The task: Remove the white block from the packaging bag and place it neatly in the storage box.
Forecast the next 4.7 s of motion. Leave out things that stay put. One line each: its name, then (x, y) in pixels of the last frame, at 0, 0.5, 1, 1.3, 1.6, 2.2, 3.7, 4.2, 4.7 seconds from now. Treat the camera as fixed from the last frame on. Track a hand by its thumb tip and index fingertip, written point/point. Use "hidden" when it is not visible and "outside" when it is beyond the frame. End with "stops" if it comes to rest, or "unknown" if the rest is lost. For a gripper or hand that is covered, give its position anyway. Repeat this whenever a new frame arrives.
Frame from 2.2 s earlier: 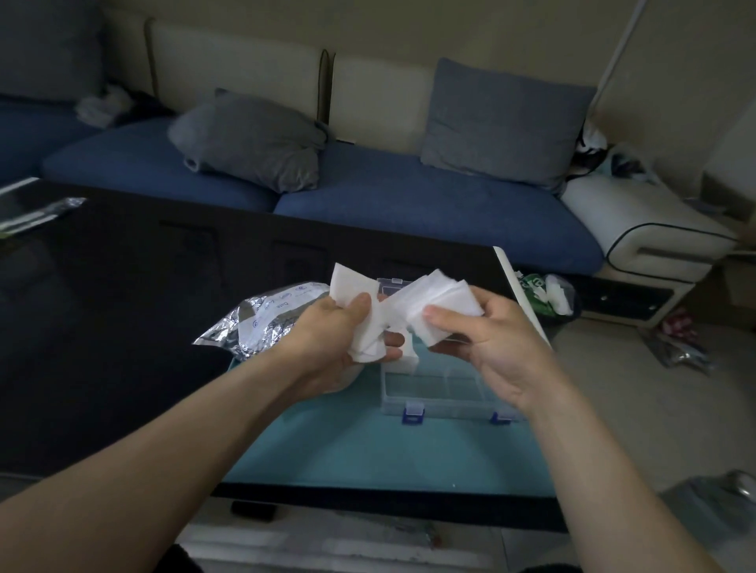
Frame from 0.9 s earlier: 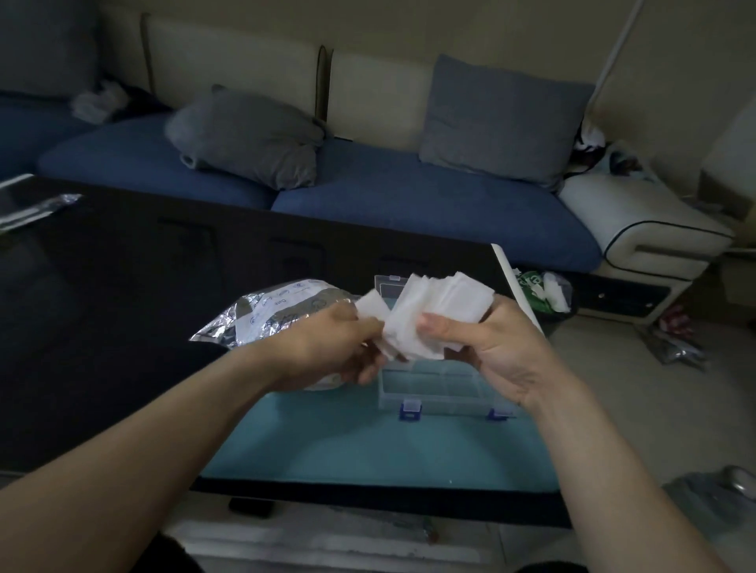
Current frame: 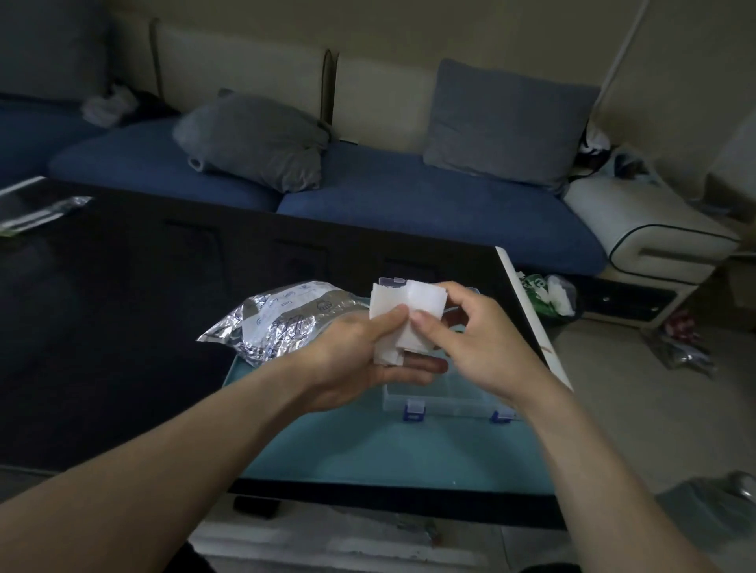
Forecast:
stack of white square pads: (405, 317) (418, 303) (404, 314) (407, 306) (390, 318) (388, 344) (382, 361) (386, 346) (383, 350)
left hand: (411, 308)/(440, 328) (395, 300)/(415, 330) (404, 299)/(434, 339) (393, 288)/(428, 330) (401, 277)/(435, 338) (430, 330)/(441, 335) (428, 353)/(436, 350) (430, 341)/(434, 332) (427, 331)/(436, 338)
right hand: (410, 313)/(407, 305) (444, 302)/(433, 291) (422, 301)/(417, 311) (439, 300)/(433, 298) (397, 317)/(417, 284) (363, 401)/(377, 317) (360, 415)/(357, 286) (369, 393)/(374, 316) (368, 387)/(366, 291)

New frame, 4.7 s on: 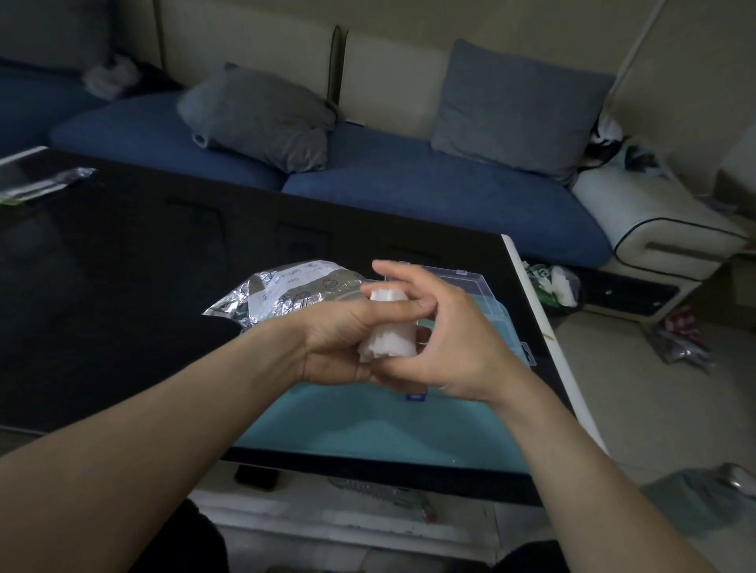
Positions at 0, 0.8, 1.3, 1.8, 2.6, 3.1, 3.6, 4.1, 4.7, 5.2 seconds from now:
stack of white square pads: (390, 327) (410, 311) (413, 306) (416, 302) (411, 302) (398, 330) (390, 324) (397, 316) (456, 283) (433, 321)
left hand: (435, 309)/(444, 317) (404, 287)/(427, 311) (399, 288)/(431, 309) (400, 297)/(423, 307) (414, 299)/(423, 298) (425, 290)/(446, 306) (440, 312)/(439, 309) (421, 361)/(424, 339) (416, 340)/(419, 330) (398, 360)/(398, 335)
right hand: (374, 364)/(374, 269) (392, 353)/(410, 276) (391, 346)/(413, 285) (403, 341)/(425, 280) (387, 342)/(412, 275) (365, 369)/(374, 281) (368, 364)/(378, 290) (420, 354)/(389, 286) (464, 282)/(467, 266) (438, 316)/(456, 302)

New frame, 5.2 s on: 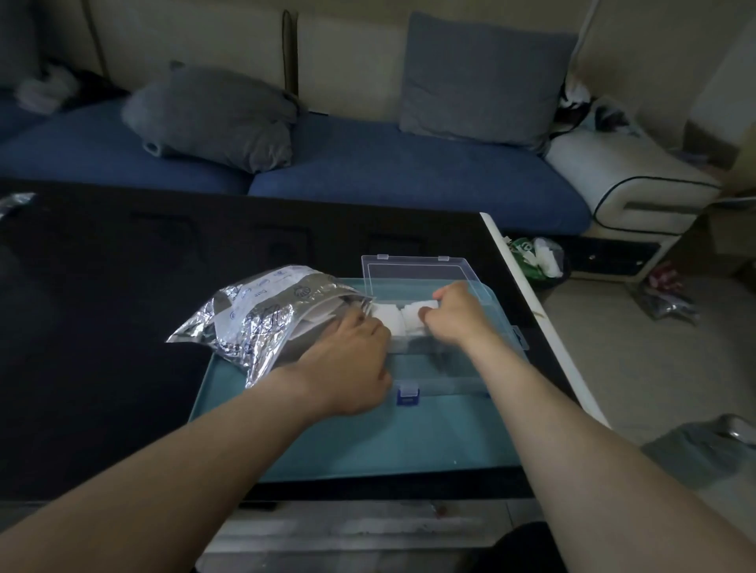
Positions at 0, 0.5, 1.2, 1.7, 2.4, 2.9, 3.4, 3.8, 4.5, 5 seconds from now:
stack of white square pads: hidden hidden hidden hidden (318, 309) (374, 291) (392, 274) (386, 271) (382, 282) (387, 266)
silver foil packaging bag: (272, 319) (272, 319) (272, 319) (255, 334) (249, 344) (259, 351) (203, 331) stops
left hand: (385, 364)/(383, 336) (389, 359)/(385, 333) (350, 281)/(339, 253) (303, 276)/(305, 299) (293, 271)/(299, 296) (323, 285)/(315, 278) (364, 256)/(349, 231) (342, 264)/(344, 262) (351, 266)/(348, 272) (354, 273)/(361, 284)
right hand: (423, 309)/(440, 291) (410, 328)/(417, 313) (415, 269)/(407, 270) (303, 356)/(301, 288) (316, 325)/(319, 320) (380, 289)/(386, 279) (397, 275)/(394, 265) (406, 261)/(408, 258) (376, 278)/(386, 280) (391, 266)/(397, 267)

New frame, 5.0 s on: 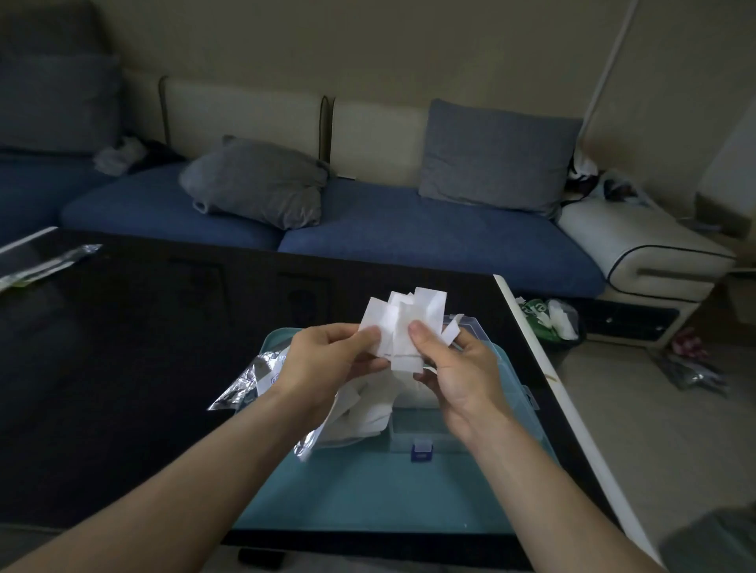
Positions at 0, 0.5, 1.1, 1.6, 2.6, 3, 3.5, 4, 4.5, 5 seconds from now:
stack of white square pads: (405, 327) (410, 333) (428, 329) (409, 349) (382, 344) (383, 349) (392, 352) (384, 339) (381, 333) (379, 314)
left hand: (376, 332)/(381, 342) (370, 347)/(369, 326) (386, 329)/(383, 366) (385, 329)/(421, 342) (370, 334)/(380, 334) (371, 333)/(372, 331) (389, 337)/(401, 345) (373, 321)/(387, 332) (382, 327)/(390, 330) (334, 319)/(344, 315)
right hand: (408, 327)/(414, 328) (412, 331)/(413, 328) (436, 326)/(446, 322) (406, 347)/(418, 343) (412, 329)/(410, 349) (434, 321)/(406, 330) (404, 325)/(413, 339) (399, 325)/(401, 335) (395, 321)/(400, 340) (434, 330)/(436, 320)

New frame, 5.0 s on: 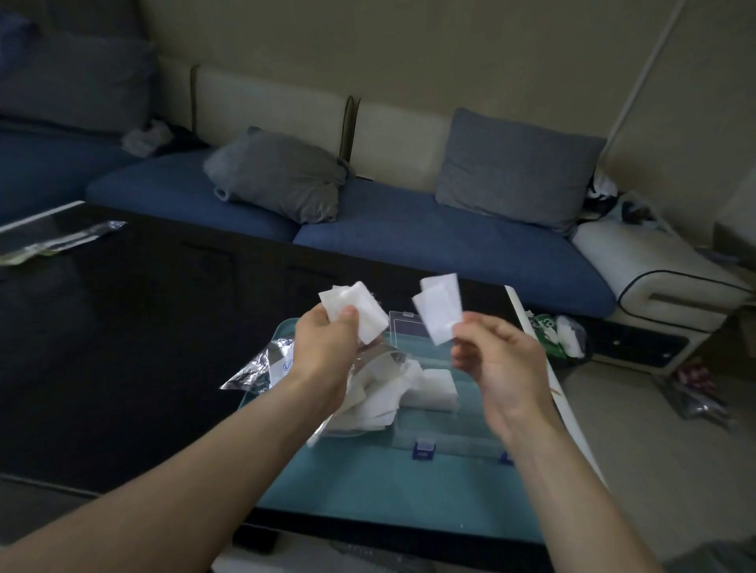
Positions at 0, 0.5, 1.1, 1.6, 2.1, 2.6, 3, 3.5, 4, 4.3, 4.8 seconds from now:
stack of white square pads: (396, 311) (406, 325) (403, 357) (414, 371) (404, 390) (410, 388) (425, 378) (408, 389) (413, 424) (523, 343) (443, 378)
left hand: (350, 311)/(361, 309) (403, 320)/(408, 325) (423, 357)/(419, 325) (431, 394)/(401, 314) (434, 374)/(445, 374) (453, 398)/(457, 392) (449, 349)/(461, 364) (451, 375)/(454, 384) (447, 458)/(449, 431) (439, 435)/(428, 423) (434, 450)/(418, 428)
right hand: (448, 330)/(452, 321) (411, 345)/(418, 344) (391, 392)/(401, 306) (390, 418)/(384, 357) (390, 420)/(389, 328) (381, 440)/(382, 348) (387, 411)/(417, 297) (372, 430)/(383, 335) (405, 392)/(396, 377) (520, 322)/(531, 322) (437, 366)/(446, 356)

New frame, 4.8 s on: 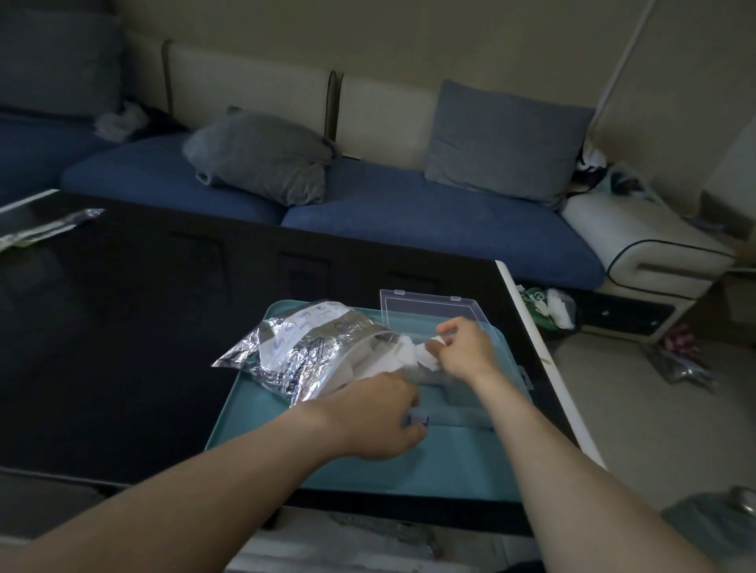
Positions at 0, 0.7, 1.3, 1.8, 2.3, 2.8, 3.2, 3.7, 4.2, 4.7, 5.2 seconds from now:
stack of white square pads: hidden hidden hidden (361, 373) (372, 342) (413, 291) (376, 304) (376, 318) (391, 326) (406, 288) (401, 287)
silver foil packaging bag: (310, 351) (310, 351) (310, 351) (306, 369) (302, 368) (263, 344) stops
left hand: (427, 421)/(411, 402) (431, 428)/(412, 416) (403, 325)/(396, 309) (342, 322)/(338, 342) (334, 316)/(334, 327) (396, 342)/(378, 274) (379, 283)/(368, 276) (374, 302)/(359, 283) (370, 297)/(379, 303) (359, 293)/(363, 295) (380, 281)/(366, 295)
right hand: (429, 341)/(437, 331) (428, 353)/(437, 343) (436, 317)/(423, 311) (363, 391)/(364, 355) (377, 346)/(378, 335) (420, 319)/(421, 311) (385, 340)/(382, 334) (396, 354)/(400, 326) (384, 343)/(404, 331) (431, 296)/(429, 288) (421, 298)/(437, 303)

